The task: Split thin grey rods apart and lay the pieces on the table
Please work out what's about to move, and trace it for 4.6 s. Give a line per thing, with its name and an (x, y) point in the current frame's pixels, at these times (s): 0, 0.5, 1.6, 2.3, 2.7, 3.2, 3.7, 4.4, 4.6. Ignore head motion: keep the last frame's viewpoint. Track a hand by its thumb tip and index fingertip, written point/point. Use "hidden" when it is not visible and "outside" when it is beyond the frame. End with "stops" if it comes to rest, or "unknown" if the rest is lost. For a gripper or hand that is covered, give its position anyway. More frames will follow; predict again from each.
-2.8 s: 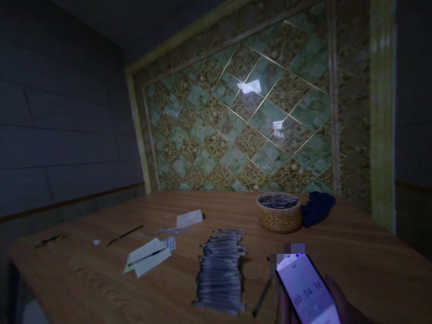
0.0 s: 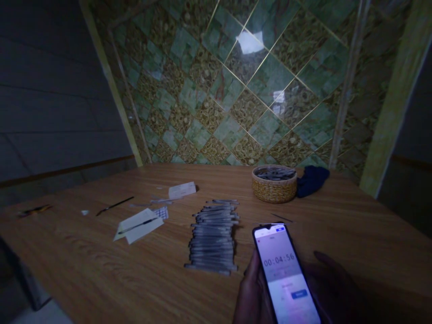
right hand: (313, 274)/(307, 261) (308, 281)/(300, 264) (299, 286)/(299, 264) (299, 280)/(298, 262) (302, 281)/(299, 265) unknown

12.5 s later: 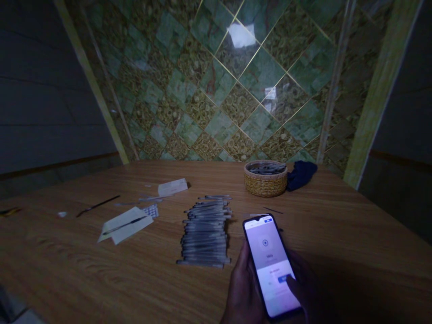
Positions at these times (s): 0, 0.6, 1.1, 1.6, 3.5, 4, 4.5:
right hand: (288, 271)/(281, 248) (278, 279)/(285, 254) (279, 278)/(287, 254) unknown

